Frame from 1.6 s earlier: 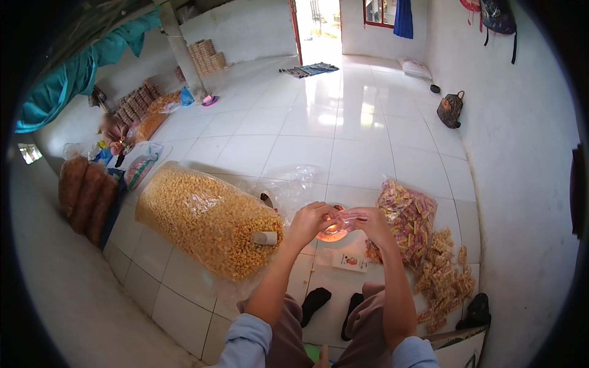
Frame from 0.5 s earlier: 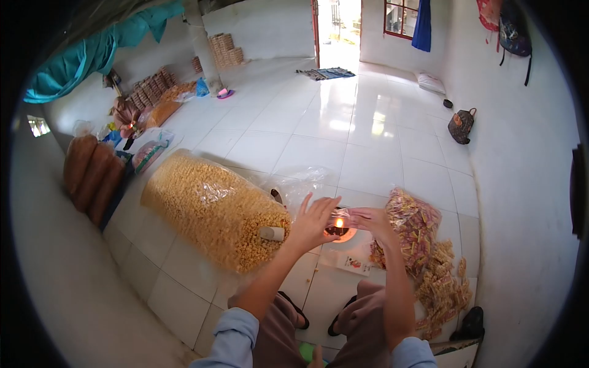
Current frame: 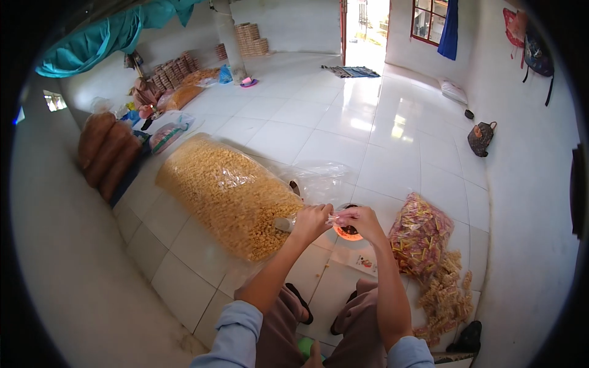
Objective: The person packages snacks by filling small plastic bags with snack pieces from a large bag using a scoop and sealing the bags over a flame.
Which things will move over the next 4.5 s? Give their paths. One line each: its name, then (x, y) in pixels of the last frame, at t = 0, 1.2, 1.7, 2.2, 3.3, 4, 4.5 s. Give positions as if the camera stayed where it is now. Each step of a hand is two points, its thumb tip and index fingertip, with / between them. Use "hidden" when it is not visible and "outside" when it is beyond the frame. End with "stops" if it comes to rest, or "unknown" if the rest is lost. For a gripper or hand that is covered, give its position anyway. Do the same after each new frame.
small clear plastic snack bag: (336, 218) (258, 242) (258, 243) (261, 215) (265, 213) (258, 212) (252, 211)
white plastic scoop: (284, 224) (285, 210) (271, 224) (277, 189) (269, 194) (277, 192) (282, 226)
left hand: (330, 223)/(328, 213) (264, 239)/(260, 241) (264, 240)/(261, 242) (267, 214)/(261, 212) (273, 215)/(264, 208) (268, 216)/(259, 207) (263, 215)/(251, 208)
right hand: (341, 219)/(337, 216) (296, 218)/(291, 204) (274, 232)/(271, 217) (287, 196)/(286, 180) (280, 194)/(269, 184) (285, 194)/(277, 181) (262, 206)/(261, 197)

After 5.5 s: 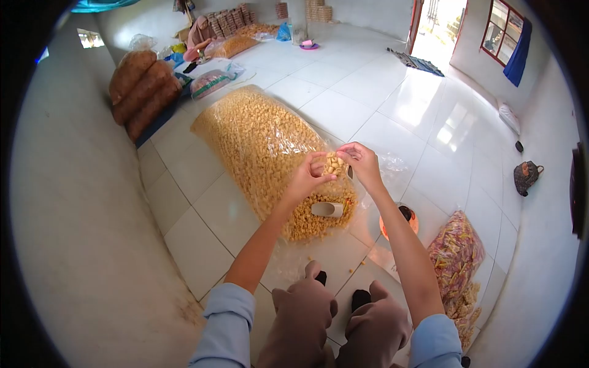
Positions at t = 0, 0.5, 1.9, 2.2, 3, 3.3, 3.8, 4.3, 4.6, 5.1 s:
small clear plastic snack bag: (333, 166) (356, 176) (370, 186) (462, 235) (434, 264) (421, 266) (441, 261) (454, 244) (439, 245) (433, 236)
red and yellow seasoning sachet: hidden hidden hidden hidden hidden hidden (461, 269) (494, 251) (461, 248) hidden
left hand: (333, 176)/(326, 158) (358, 191)/(356, 171) (369, 189)/(364, 172) (460, 233)/(462, 221) (434, 274)/(436, 262) (421, 275)/(423, 263) (441, 272)/(443, 257) (459, 255)/(458, 233) (440, 257)/(441, 234) (433, 250)/(433, 225)
right hand: (336, 155)/(339, 149) (363, 157)/(366, 158) (376, 173)/(380, 157) (473, 223)/(488, 207) (437, 277)/(437, 274) (420, 275)/(425, 270) (460, 276)/(461, 275) (507, 256)/(509, 250) (471, 250)/(473, 246) (449, 228)/(451, 226)

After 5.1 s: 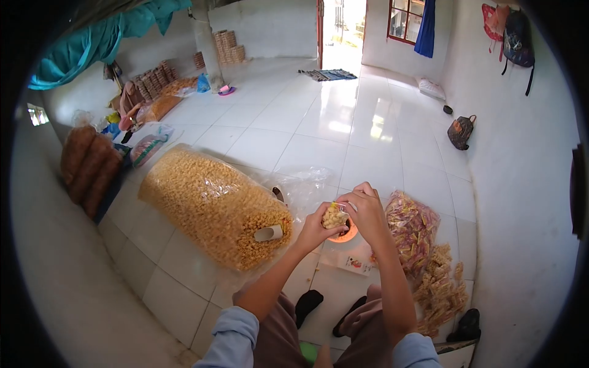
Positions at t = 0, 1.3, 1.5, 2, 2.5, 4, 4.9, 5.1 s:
small clear plastic snack bag: (335, 216) (332, 209) (333, 209) (332, 203) (332, 201) (336, 215) stops
left hand: (345, 227)/(336, 208) (332, 204)/(331, 197) (333, 204)/(331, 194) (327, 198)/(325, 191) (325, 195)/(322, 186) (329, 197)/(331, 197) (335, 198)/(335, 199) (331, 197)/(331, 198)
right hand: (342, 204)/(344, 201) (327, 224)/(335, 211) (329, 223)/(338, 212) (332, 220)/(338, 208) (344, 206)/(341, 202) (337, 208)/(341, 202) (350, 200)/(349, 199) (349, 199)/(349, 195)

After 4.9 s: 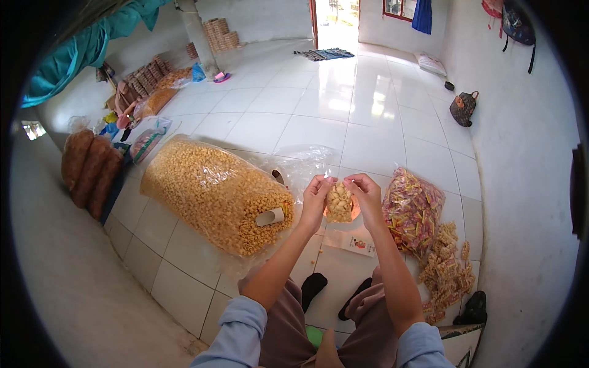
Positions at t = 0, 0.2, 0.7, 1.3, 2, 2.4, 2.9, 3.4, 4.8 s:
small clear plastic snack bag: (340, 201) (335, 199) (337, 198) (338, 194) (344, 192) (339, 194) (343, 202) (341, 211) (346, 234)
left hand: (331, 180)/(331, 180) (326, 178)/(327, 180) (326, 177)/(325, 175) (325, 178)/(315, 175) (331, 178)/(327, 175) (329, 180)/(329, 174) (329, 183)/(328, 178) (334, 192)/(334, 188) (340, 221)/(338, 223)
right hand: (346, 181)/(346, 179) (346, 180)/(346, 176) (350, 178)/(350, 176) (353, 177)/(354, 172) (360, 177)/(360, 175) (356, 182)/(355, 173) (356, 183)/(357, 180) (346, 188)/(347, 184) (350, 220)/(350, 222)

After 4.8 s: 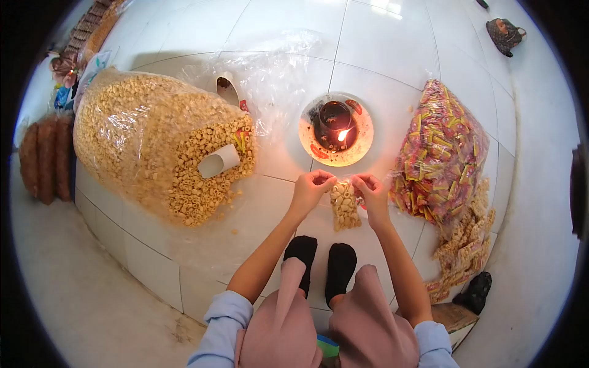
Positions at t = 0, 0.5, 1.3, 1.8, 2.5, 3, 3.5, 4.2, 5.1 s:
small clear plastic snack bag: (345, 203) (344, 189) (344, 184) (346, 173) (348, 165) (354, 164) (344, 188) (342, 185) (345, 182)
left hand: (335, 179)/(333, 179) (332, 168)/(330, 166) (331, 163)/(331, 162) (323, 155)/(325, 158) (326, 146)/(326, 157) (332, 147)/(334, 151) (339, 177)/(337, 173) (332, 167)/(331, 166) (334, 158)/(328, 155)
right hand: (356, 178)/(354, 179) (349, 162)/(344, 160) (352, 160)/(348, 161) (348, 149)/(346, 153) (352, 141)/(349, 143) (362, 140)/(358, 142) (367, 169)/(368, 161) (353, 167)/(351, 163) (360, 158)/(358, 159)

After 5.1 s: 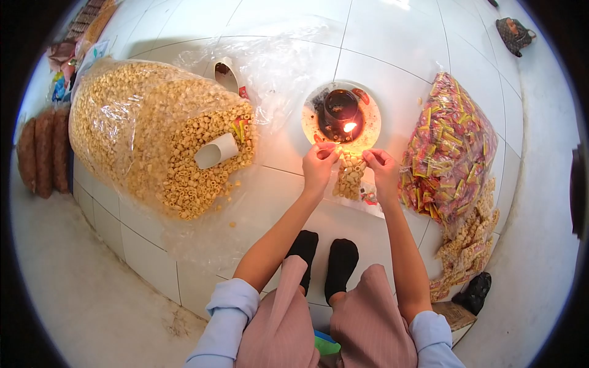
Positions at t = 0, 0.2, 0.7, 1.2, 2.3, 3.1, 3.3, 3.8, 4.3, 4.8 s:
small clear plastic snack bag: (350, 176) (353, 172) (353, 162) (349, 159) (350, 229) hidden hidden outside (507, 322) (498, 286)
left hand: (339, 151)/(332, 146) (342, 145)/(324, 141) (344, 138)/(328, 137) (337, 132)/(322, 136) (346, 206)/(347, 194) unknown
right hand: (366, 152)/(364, 152) (372, 149)/(369, 149) (374, 144)/(370, 145) (370, 140)/(367, 141) (368, 208)/(371, 204) unknown

